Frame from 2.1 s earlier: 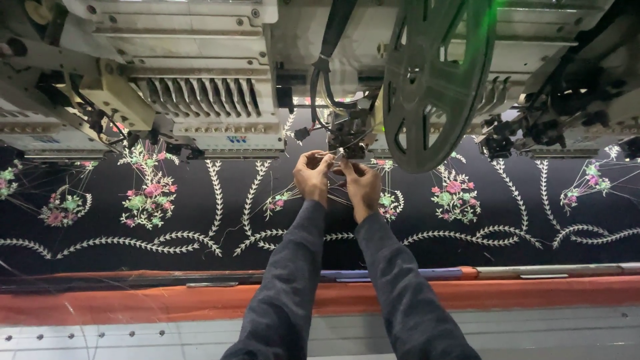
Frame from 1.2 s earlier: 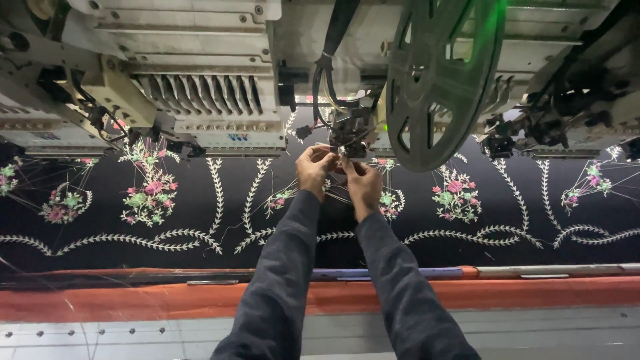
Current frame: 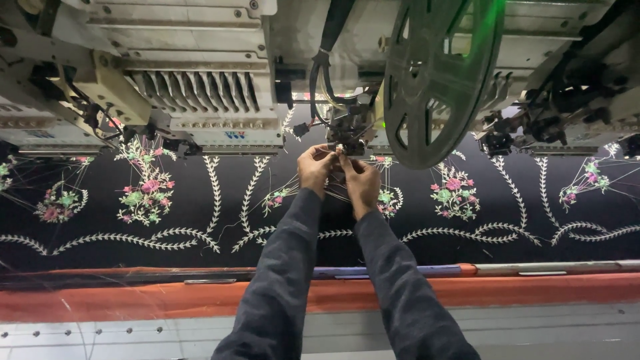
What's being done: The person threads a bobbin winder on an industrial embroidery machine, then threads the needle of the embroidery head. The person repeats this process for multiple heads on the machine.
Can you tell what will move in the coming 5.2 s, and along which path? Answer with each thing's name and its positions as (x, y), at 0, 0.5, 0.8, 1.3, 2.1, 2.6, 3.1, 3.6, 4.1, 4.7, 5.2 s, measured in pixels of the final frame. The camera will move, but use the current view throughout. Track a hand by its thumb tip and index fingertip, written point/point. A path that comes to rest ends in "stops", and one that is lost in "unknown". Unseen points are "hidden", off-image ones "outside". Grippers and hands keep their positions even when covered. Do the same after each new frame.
left hand: (341, 153)/(335, 145) (339, 152)/(332, 144) (340, 153)/(335, 146) (341, 152)/(335, 144) (340, 152)/(333, 145) (342, 150)/(333, 147) (338, 152)/(329, 147) (338, 153)/(329, 148) (336, 159)/(335, 155) (348, 169)/(347, 149) (344, 168)/(349, 148)
right hand: (336, 155)/(340, 160) (338, 155)/(341, 161) (337, 151)/(339, 160) (336, 155)/(337, 160) (340, 153)/(339, 161) (353, 162)/(360, 151) (353, 163)/(357, 150) stops

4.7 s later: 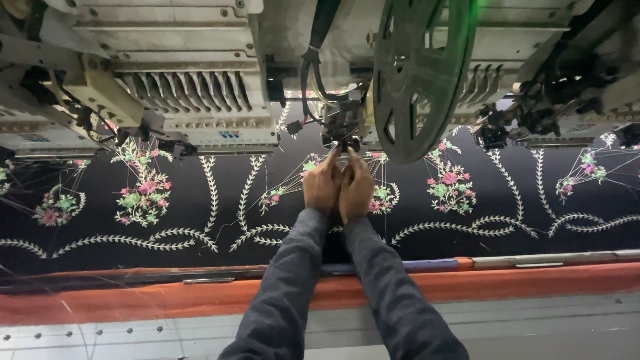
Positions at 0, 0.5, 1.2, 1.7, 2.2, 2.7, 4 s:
thin shiny thread: (336, 145) (337, 146) (339, 146) (342, 148) (365, 147) (362, 149) hidden
left hand: (345, 167)/(343, 148) (341, 167)/(345, 146) (344, 169)/(344, 148) (347, 169)/(346, 153) (358, 179)/(364, 146) (358, 182)/(362, 154) outside
right hand: (349, 167)/(348, 146) (350, 166)/(352, 145) (350, 165)/(352, 145) (354, 166)/(355, 146) (367, 151)/(366, 160) (362, 154)/(361, 163) (346, 269)/(348, 247)

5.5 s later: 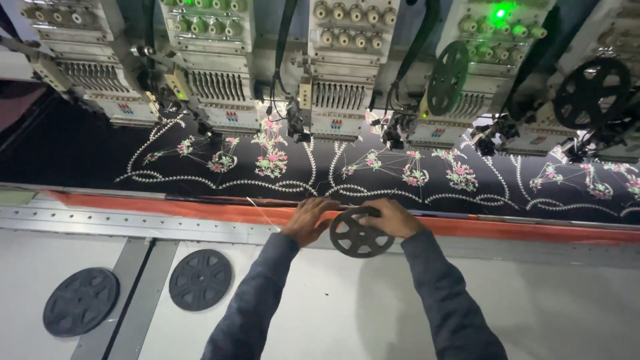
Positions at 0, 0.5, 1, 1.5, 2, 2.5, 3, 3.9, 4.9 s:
black spoked plastic reel: (362, 232) (369, 217) (354, 181) (328, 174) (324, 182) (329, 162) (289, 142) (276, 55) (291, 50)
thin shiny thread: (264, 214) (328, 217) (344, 238) (320, 222) (291, 204) (308, 207) hidden hidden hidden
left hand: (328, 221)/(339, 204) (316, 235)/(324, 224) (339, 268)/(346, 264) (318, 202)/(316, 194) (289, 197)/(291, 200) (308, 221)/(315, 232) (287, 153)/(288, 162) (274, 62)/(275, 66) (286, 57)/(284, 52)
right hand: (357, 221)/(355, 210) (384, 197)/(379, 192) (367, 190)/(360, 184) (333, 188)/(336, 180) (339, 174)/(341, 165) (338, 176)/(329, 171) (304, 145)/(296, 145) (287, 54)/(287, 48) (284, 41)/(283, 28)

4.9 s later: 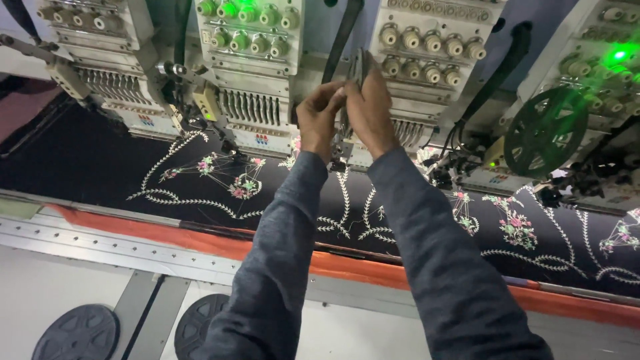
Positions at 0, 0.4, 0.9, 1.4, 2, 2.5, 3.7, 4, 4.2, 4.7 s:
thin shiny thread: hidden hidden hidden (348, 157) (340, 173) (343, 178) (325, 192) (314, 167) (319, 164) (324, 158)
left hand: (348, 92)/(346, 84) (347, 96)/(344, 87) (335, 120)/(329, 119) (354, 165)/(355, 162) (337, 170)/(339, 168) (343, 181)/(344, 174) (321, 184)/(322, 181) (314, 168)/(312, 167) (316, 164)/(315, 163) (323, 161)/(322, 160)
right hand: (350, 73)/(349, 56) (343, 69)/(347, 56) (397, 120)/(411, 118) (359, 155)/(346, 155) (343, 173)/(340, 172) (332, 192)/(331, 189) (330, 194)/(331, 194) (342, 194)/(340, 191) stops

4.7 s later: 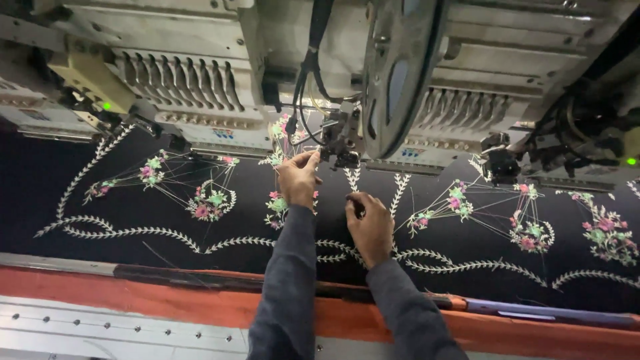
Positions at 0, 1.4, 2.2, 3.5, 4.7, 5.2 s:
thin shiny thread: (321, 150) (320, 155) (321, 156) (328, 160) stops
left hand: (320, 155)/(317, 153) (317, 158)/(317, 158) (324, 160)/(322, 159) (330, 161)/(326, 156) (331, 164)/(330, 158) (333, 166)/(329, 156)
right hand: (349, 201)/(349, 198) (352, 202)/(349, 200) (342, 188)/(344, 187) (324, 167)/(328, 173) (323, 166)/(326, 172) (343, 179)/(350, 164)

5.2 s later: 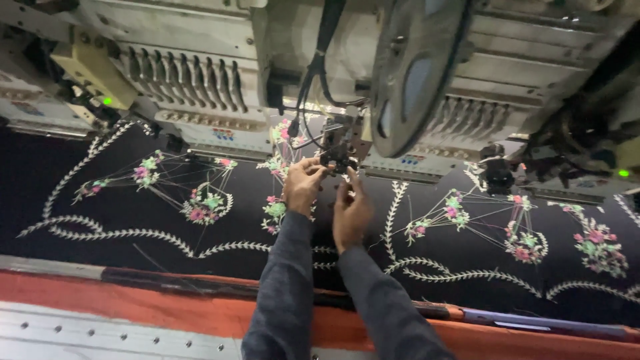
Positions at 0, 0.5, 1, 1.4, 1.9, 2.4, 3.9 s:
thin shiny thread: (329, 164) (330, 165) (336, 169) (341, 174) (342, 172) (344, 176) (349, 186)
left hand: (332, 171)/(328, 161) (332, 171)/(329, 164) (336, 184)/(336, 170) (339, 188)/(342, 180) (343, 184)/(344, 175) (344, 188)/(344, 176) (344, 188)/(343, 187)
right hand: (343, 184)/(349, 168) (337, 185)/(342, 167) (338, 189)/(346, 171) (338, 194)/(347, 174) (334, 190)/(346, 169) (334, 192)/(347, 173) (355, 192)/(353, 192)

